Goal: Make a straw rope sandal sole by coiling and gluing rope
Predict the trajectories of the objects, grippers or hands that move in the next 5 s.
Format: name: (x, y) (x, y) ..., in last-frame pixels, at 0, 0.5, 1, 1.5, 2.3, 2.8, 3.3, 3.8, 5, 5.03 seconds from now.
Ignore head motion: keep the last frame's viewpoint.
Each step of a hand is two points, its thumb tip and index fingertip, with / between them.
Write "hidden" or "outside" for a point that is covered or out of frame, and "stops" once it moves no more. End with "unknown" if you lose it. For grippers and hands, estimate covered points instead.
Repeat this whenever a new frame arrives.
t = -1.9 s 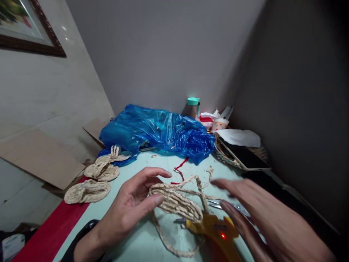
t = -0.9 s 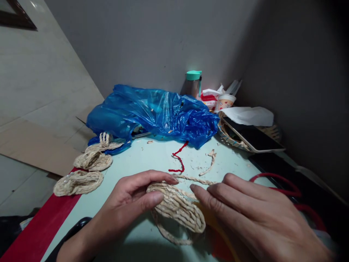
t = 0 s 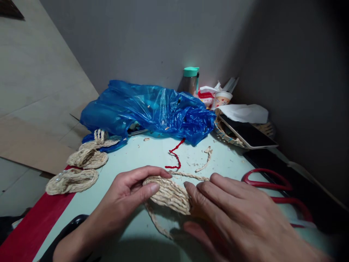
coiled straw rope sole: (169, 195) (169, 195) (172, 193) (169, 201) (169, 210) (172, 200) (172, 205) (172, 209) (174, 195) (175, 194)
left hand: (162, 181)/(170, 177) (162, 181)/(170, 176) (167, 206)/(173, 172) (165, 213)/(176, 188) (168, 217)/(180, 202) (169, 208)/(174, 182) (170, 212)/(177, 189) (171, 212)/(179, 194) (167, 196)/(164, 155) (168, 195)/(166, 157)
right hand: (188, 212)/(192, 206) (189, 211)/(193, 207) (193, 209)/(190, 201) (190, 215)/(194, 213) (186, 224)/(189, 217) (193, 214)/(192, 206) (187, 219)/(180, 193) (190, 221)/(185, 203) (191, 209)/(184, 184) (190, 209)/(184, 184)

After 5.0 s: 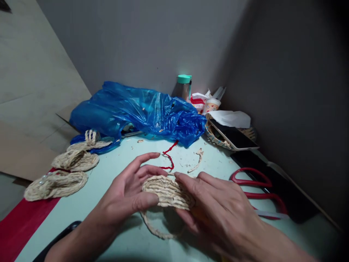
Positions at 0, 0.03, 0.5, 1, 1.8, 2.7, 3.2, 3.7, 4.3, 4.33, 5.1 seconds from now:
coiled straw rope sole: (168, 192) (169, 192) (168, 193) (170, 198) (171, 199) (169, 200) (168, 197) (188, 174) (172, 192) (171, 192) (172, 227)
left hand: (161, 192)/(159, 155) (162, 192)/(160, 156) (173, 195)/(166, 169) (173, 199)/(167, 175) (173, 199)/(163, 175) (174, 198)/(162, 174) (176, 196)/(163, 171) (111, 164)/(109, 153) (176, 193)/(170, 174) (175, 193)/(169, 175) (155, 258)/(172, 227)
right hand: (184, 206)/(177, 182) (183, 206)/(178, 182) (178, 204)/(175, 189) (180, 203)/(179, 197) (181, 208)/(182, 208) (180, 212)/(175, 199) (179, 210)/(175, 197) (199, 188)/(200, 168) (202, 218)/(194, 175) (205, 215)/(194, 177) (225, 172)/(220, 190)

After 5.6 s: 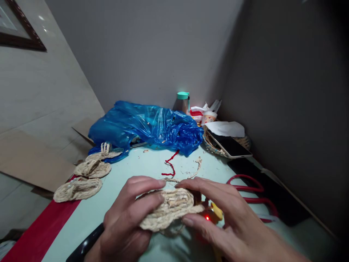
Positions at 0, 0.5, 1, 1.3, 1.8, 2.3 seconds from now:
coiled straw rope sole: (165, 208) (171, 189) (168, 192) (170, 186) (158, 196) (156, 195)
left hand: (161, 213)/(167, 197) (168, 203)/(161, 162) (167, 201)/(158, 166) (163, 188)/(169, 182) (160, 185)/(159, 187) (157, 182)/(159, 185)
right hand: (188, 211)/(184, 188) (191, 202)/(189, 182) (186, 209)/(186, 187) (186, 199)/(186, 181) (183, 207)/(180, 182) (192, 204)/(180, 203)

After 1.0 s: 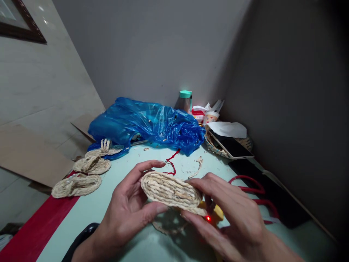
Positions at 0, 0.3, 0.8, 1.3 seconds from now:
coiled straw rope sole: (171, 191) (173, 185) (160, 194) (158, 194)
left hand: (170, 201)/(161, 164) (166, 187)/(172, 181) (163, 184)/(161, 185) (159, 180)/(161, 184)
right hand: (190, 208)/(190, 186) (189, 199)/(190, 180) (186, 207)/(183, 181) (195, 204)/(182, 203)

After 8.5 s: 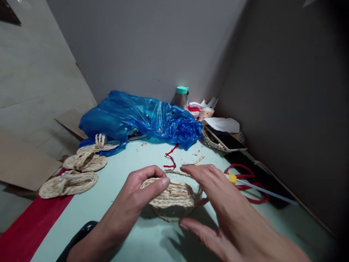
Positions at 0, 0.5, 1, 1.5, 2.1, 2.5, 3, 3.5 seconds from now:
coiled straw rope sole: (168, 194) (170, 197) (174, 199) (173, 202) (174, 206) stops
left hand: (172, 175)/(168, 186) (175, 179)/(170, 189) (183, 195)/(174, 196) (183, 198)/(173, 197) (182, 199)/(174, 199) (179, 193)/(173, 199) (175, 180)/(172, 201) (168, 175)/(175, 200)
right hand: (187, 213)/(185, 177) (178, 210)/(179, 198) (180, 210)/(176, 199) (182, 216)/(177, 203) (181, 218)/(177, 207) (184, 219)/(177, 207) (185, 221)/(176, 203) (184, 221)/(173, 195)

